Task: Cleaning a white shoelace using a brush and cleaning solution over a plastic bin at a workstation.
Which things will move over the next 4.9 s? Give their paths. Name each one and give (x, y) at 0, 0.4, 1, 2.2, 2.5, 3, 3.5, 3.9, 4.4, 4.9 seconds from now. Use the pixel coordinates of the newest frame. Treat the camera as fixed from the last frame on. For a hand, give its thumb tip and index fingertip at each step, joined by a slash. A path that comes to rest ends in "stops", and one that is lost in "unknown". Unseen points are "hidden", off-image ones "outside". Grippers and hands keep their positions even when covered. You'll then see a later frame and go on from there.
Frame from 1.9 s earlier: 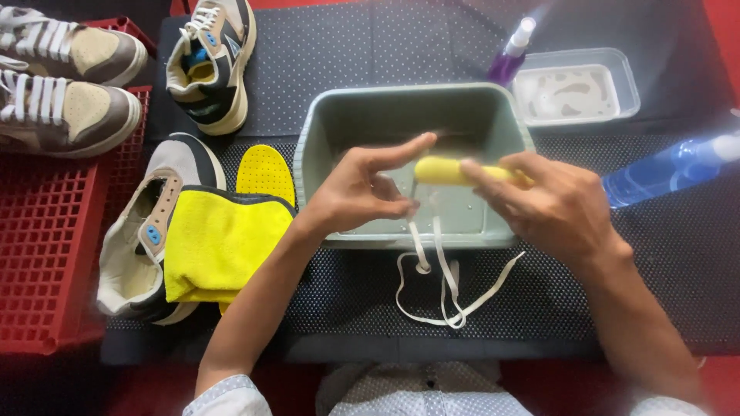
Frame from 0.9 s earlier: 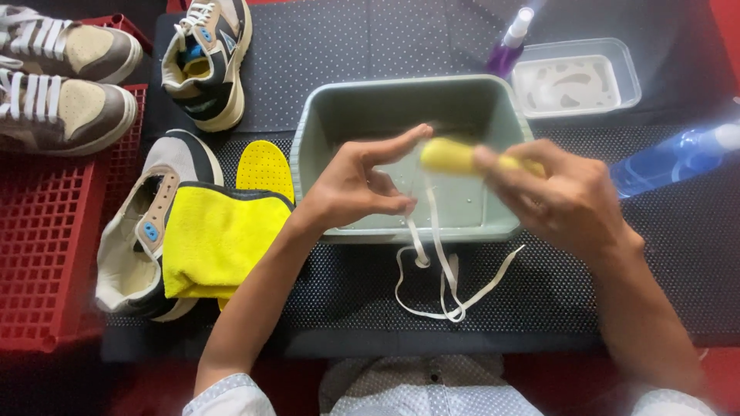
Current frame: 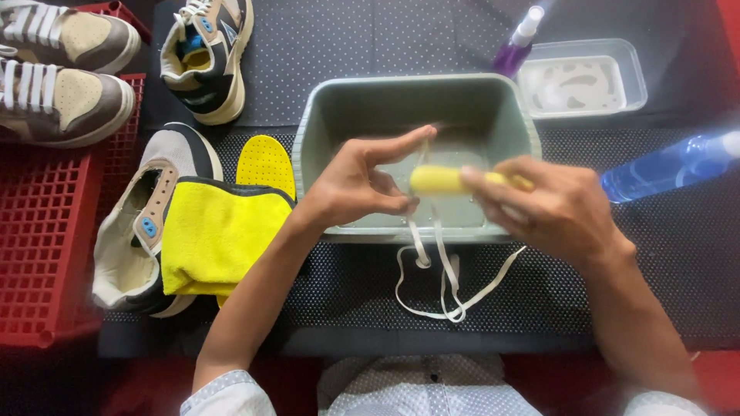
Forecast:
yellow cleaning brush: (467, 181) (469, 178) (487, 163) (488, 160) (479, 161) (487, 158) (483, 169) (493, 160) (470, 196) (467, 197)
left hand: (418, 209)/(434, 129) (423, 209)/(435, 129) (425, 216)/(436, 127) (424, 216)/(437, 127) (422, 219)/(435, 130) (422, 215)/(438, 127) (418, 216)/(430, 127) (418, 217)/(429, 127) (415, 222)/(432, 130) (409, 227)/(440, 135)
right hand: (481, 191)/(463, 176) (480, 193)/(467, 174) (497, 184)/(493, 156) (499, 176)/(492, 153) (490, 173)/(481, 152) (492, 174)/(490, 149) (492, 191)/(488, 162) (500, 178)/(502, 152) (484, 213)/(471, 192) (479, 211)/(466, 194)

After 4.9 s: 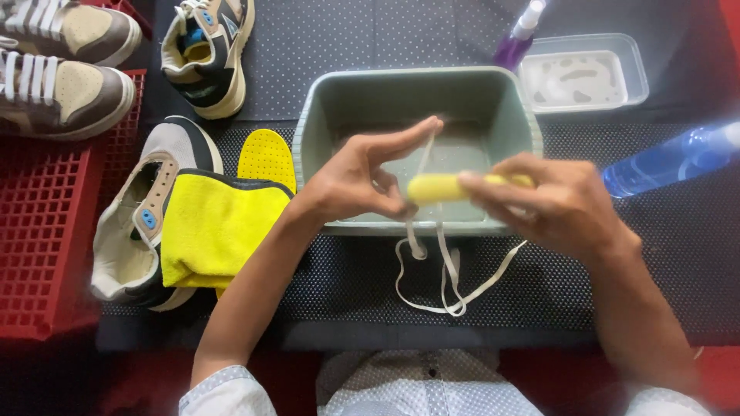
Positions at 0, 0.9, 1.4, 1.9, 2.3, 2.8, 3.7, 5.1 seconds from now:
yellow cleaning brush: (465, 186) (467, 171) (481, 148) (493, 137) (492, 138) (494, 135) (451, 293) (502, 151)
left hand: (406, 216)/(437, 122) (414, 217)/(433, 127) (415, 218)/(434, 125) (413, 218)/(432, 121) (413, 219)/(435, 123) (409, 217)/(431, 121) (411, 159)/(418, 107) (420, 189)/(431, 125)
right hand: (477, 200)/(463, 182) (479, 186)/(464, 163) (485, 162)/(481, 139) (499, 153)/(500, 124) (497, 156)/(498, 127) (497, 156)/(503, 120) (495, 283)/(422, 261) (512, 189)/(506, 131)

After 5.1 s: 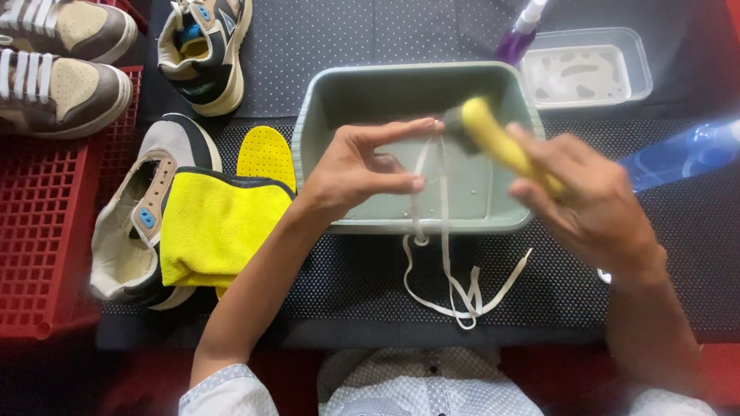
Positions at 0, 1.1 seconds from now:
yellow cleaning brush: (508, 149) (477, 200)
left hand: (424, 187)/(435, 123) (412, 230)/(452, 152)
right hand: (517, 188)/(512, 128) (497, 220)/(477, 185)

